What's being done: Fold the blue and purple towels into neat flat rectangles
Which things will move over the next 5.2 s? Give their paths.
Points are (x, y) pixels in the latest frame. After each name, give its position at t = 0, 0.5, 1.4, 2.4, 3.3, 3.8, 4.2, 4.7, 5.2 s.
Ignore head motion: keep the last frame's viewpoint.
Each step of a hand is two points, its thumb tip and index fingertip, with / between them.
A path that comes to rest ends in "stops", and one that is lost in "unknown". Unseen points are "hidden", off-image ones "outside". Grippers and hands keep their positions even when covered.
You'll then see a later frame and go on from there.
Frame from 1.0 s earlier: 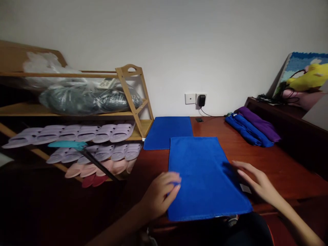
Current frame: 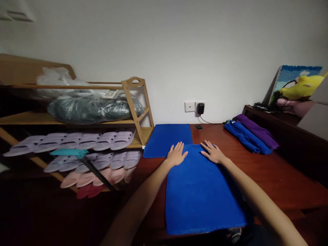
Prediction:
blue towel: (200, 184) (200, 184) (200, 184) (199, 182) (201, 184) (181, 171) (169, 146) (166, 133) (170, 138)
left hand: (188, 149)/(184, 142) (195, 153)/(193, 145) (193, 151)/(193, 143) (174, 142)/(174, 139) (169, 147)/(170, 143) (147, 130)/(147, 128) (138, 112)/(137, 110) (139, 104)/(139, 103) (150, 112)/(152, 110)
right hand: (202, 151)/(202, 143) (194, 151)/(195, 143) (195, 212)/(185, 185) (217, 144)/(216, 141) (221, 138)/(218, 138) (217, 126)/(216, 126) (202, 112)/(203, 113) (194, 106)/(196, 107) (186, 112)/(189, 113)

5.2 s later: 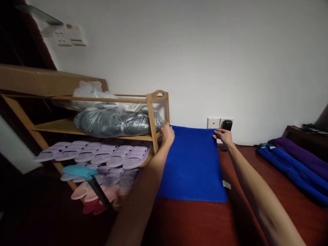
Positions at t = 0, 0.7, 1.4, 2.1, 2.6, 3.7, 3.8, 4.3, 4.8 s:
purple towel: (305, 156) (305, 156) (305, 156) (305, 156) (305, 156) (303, 151) (301, 150) (289, 214) outside
left hand: (172, 127)/(174, 126) (183, 146)/(182, 141) (182, 174)/(181, 162) (164, 185)/(165, 171) (166, 199)/(167, 181) (205, 238)/(211, 222) outside/(233, 235) (270, 222)/(276, 189) (242, 228)/(272, 231)
right hand: (212, 131)/(216, 132) (201, 147)/(202, 142) (196, 178)/(196, 165) (226, 200)/(221, 179) outside outside outside outside unknown

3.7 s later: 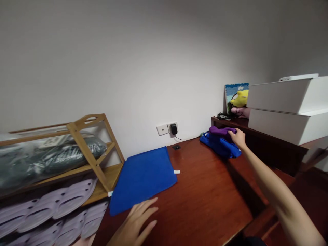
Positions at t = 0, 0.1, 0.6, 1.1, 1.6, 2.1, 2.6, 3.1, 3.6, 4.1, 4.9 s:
purple towel: (222, 131) (220, 131) (221, 174) (207, 224) (209, 233) (218, 214) (223, 189) (226, 181) (228, 181) (220, 187) (178, 220)
left hand: (153, 223)/(159, 210) (166, 215)/(171, 207) (200, 185)/(199, 162) (183, 200)/(200, 190) (199, 182)/(211, 177) (197, 172)/(198, 174) (193, 168)/(192, 167) (203, 151)/(204, 150) (204, 148)/(205, 147) (178, 160)/(177, 159) (131, 187)/(132, 184)
right hand: (229, 130)/(230, 131) (226, 129)/(227, 130) (239, 173)/(238, 173) outside outside (255, 217)/(253, 214) (241, 169)/(243, 170) (251, 171)/(251, 172) (256, 168)/(255, 168) (192, 223)/(191, 227) outside

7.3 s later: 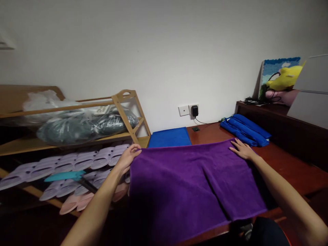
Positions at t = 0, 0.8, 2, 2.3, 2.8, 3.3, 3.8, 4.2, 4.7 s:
right hand: (230, 148)/(231, 142) (246, 168)/(241, 154) (232, 142)/(231, 140) (231, 138)/(231, 138) (225, 141)/(228, 138) (245, 170)/(240, 156) (256, 170)/(252, 157) (239, 152)/(237, 144) (230, 146)/(231, 139)

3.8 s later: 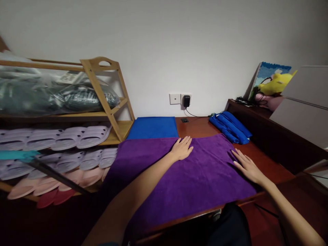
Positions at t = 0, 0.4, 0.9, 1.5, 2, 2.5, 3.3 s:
left hand: (192, 149)/(191, 141) (195, 150)/(192, 141) (195, 150)/(192, 142) (201, 146)/(201, 139) (208, 145)/(209, 139) (216, 178)/(215, 161) (128, 184)/(131, 169)
right hand: (234, 166)/(232, 154) (222, 149)/(221, 140) (215, 142)/(217, 136) (216, 195)/(207, 171) (232, 165)/(229, 153) (212, 141)/(212, 135) (222, 203)/(216, 181)

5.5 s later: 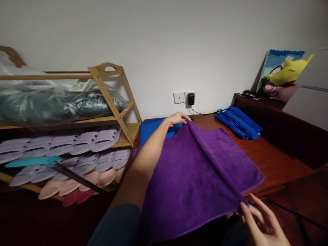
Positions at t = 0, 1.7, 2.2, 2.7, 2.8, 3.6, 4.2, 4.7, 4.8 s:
purple towel: (197, 171) (262, 131) (265, 141) (233, 190) (222, 201) (199, 167) stops
left hand: (186, 124)/(192, 122) (180, 84)/(180, 83) (165, 77)/(164, 77) (131, 93)/(139, 97) (150, 115)/(152, 117) (163, 134)/(164, 136) (168, 151)/(169, 151) (171, 220)/(185, 202) (169, 213)/(184, 203)

